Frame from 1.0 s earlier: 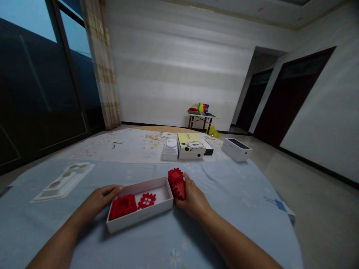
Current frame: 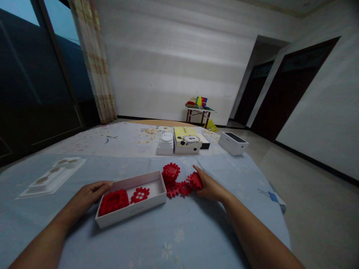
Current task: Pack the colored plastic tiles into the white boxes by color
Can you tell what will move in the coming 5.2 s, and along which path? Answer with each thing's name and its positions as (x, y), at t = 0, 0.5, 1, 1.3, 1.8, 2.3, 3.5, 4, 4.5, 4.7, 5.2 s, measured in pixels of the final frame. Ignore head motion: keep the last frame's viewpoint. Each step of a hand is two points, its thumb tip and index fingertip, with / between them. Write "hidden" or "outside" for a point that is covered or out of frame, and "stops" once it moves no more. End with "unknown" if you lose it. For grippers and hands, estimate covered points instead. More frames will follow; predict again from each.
stack of red plastic tiles: (195, 181) (197, 182) (195, 181) (201, 180) (202, 181) (205, 182) (201, 183) (208, 178) (156, 180) (142, 184) (138, 191)
right hand: (198, 194)/(194, 167) (197, 194)/(196, 168) (193, 189)/(194, 174) (201, 185)/(201, 173) (205, 190)/(202, 176) (208, 192)/(204, 178) (202, 195)/(198, 176) (209, 188)/(204, 177) (160, 195)/(150, 172) (146, 199)/(138, 179) (139, 207)/(137, 184)

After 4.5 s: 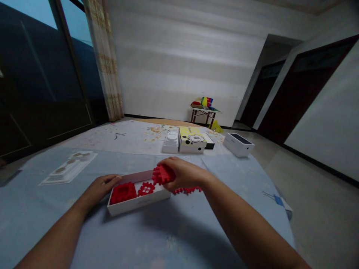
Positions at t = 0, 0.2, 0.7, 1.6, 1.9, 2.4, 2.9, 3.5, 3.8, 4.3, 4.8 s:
stack of red plastic tiles: (163, 175) (148, 178) (144, 185) (145, 189) (145, 188) (145, 186) (147, 188) (144, 186) (143, 189) stops
left hand: (125, 178)/(125, 181) (124, 177)/(126, 182) (124, 178)/(126, 183) (124, 178)/(125, 184) (124, 178)/(124, 185) (124, 179)/(125, 184) (125, 174)/(130, 180) (128, 187)/(133, 181) (127, 190)/(131, 187) (127, 183)/(132, 180) (128, 185)/(132, 185)
right hand: (167, 189)/(157, 167) (153, 192)/(145, 173) (145, 199)/(143, 178) (143, 186)/(140, 185) (143, 186)/(140, 184) (140, 193)/(142, 187) (147, 188)/(143, 177) (146, 192)/(140, 179) (146, 194)/(147, 189) (155, 180)/(148, 177) unknown

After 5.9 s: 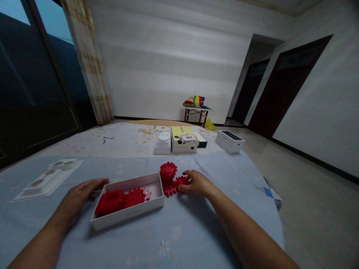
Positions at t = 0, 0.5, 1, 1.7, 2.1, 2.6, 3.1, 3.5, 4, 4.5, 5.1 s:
bunch of red plastic tiles: (181, 184) (179, 184) (171, 186) (176, 187) (176, 187) (187, 192) (180, 190) (181, 191) (156, 185) (145, 183) (153, 188)
right hand: (180, 189)/(183, 175) (178, 190)/(181, 173) (165, 194)/(176, 170) (175, 196)/(182, 169) (175, 197)/(181, 171) (191, 208)/(189, 178) (179, 200)/(182, 174) (180, 201)/(182, 178) (156, 201)/(150, 169) (146, 197)/(137, 169) (156, 192)/(151, 181)

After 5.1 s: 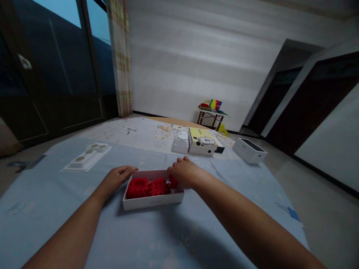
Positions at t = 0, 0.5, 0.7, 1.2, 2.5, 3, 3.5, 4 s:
left hand: (137, 167)/(139, 171) (137, 168)/(139, 171) (137, 167)/(139, 171) (150, 166)/(148, 165) (157, 191)/(156, 186) (156, 191)/(156, 187) (141, 163)/(140, 165) (148, 168)/(147, 169)
right hand: (178, 186)/(172, 175) (175, 182)/(172, 178) (178, 190)/(171, 181) (181, 186)/(174, 177) (177, 186)/(171, 180) (174, 180)/(168, 177) (189, 177)/(192, 156) (186, 178)/(187, 160)

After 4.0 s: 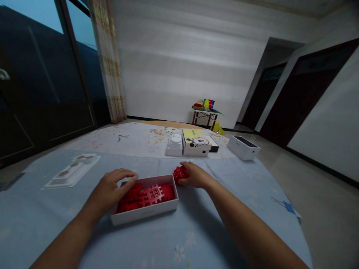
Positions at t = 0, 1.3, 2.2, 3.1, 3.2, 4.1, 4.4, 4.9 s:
stack of red plastic tiles: (181, 174) (181, 175) (182, 175) (176, 180) (171, 183) (175, 174) (170, 183) (168, 187)
left hand: (138, 178)/(138, 179) (139, 194)/(139, 194) (158, 200)/(161, 201) (162, 197)/(166, 196) (159, 198)/(164, 195) (142, 181)/(144, 178) (125, 175)/(124, 175) (128, 179)/(128, 183)
right hand: (180, 183)/(180, 163) (181, 186)/(178, 166) (184, 184)/(178, 167) (177, 193)/(166, 172) (174, 196)/(163, 175) (170, 191)/(167, 164) (167, 202)/(163, 172) (164, 207)/(159, 181)

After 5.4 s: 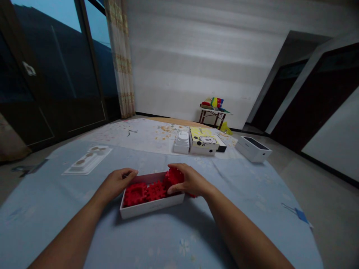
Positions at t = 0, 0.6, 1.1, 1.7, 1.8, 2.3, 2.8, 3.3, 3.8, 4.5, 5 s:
small pile of red plastic tiles: (199, 189) (199, 189) (199, 189) (199, 189) (199, 189) (199, 189) (199, 189) (194, 177) (198, 182) (205, 186) (207, 183)
left hand: (140, 172)/(139, 178) (140, 172)/(139, 178) (141, 172)/(139, 179) (141, 173)/(140, 179) (140, 173)/(140, 179) (142, 172)/(141, 178) (148, 184)/(145, 170) (149, 180)/(149, 171) (147, 170)/(149, 168) (140, 167)/(143, 169) (139, 166)/(142, 169)
right hand: (169, 195)/(168, 166) (177, 193)/(171, 178) (173, 182)/(172, 167) (178, 195)/(167, 181) (178, 195)/(167, 180) (169, 194)/(166, 177) (194, 169)/(193, 162) (185, 195)/(192, 175) (197, 198)/(193, 173) (198, 193)/(199, 183) (203, 193)/(198, 179)

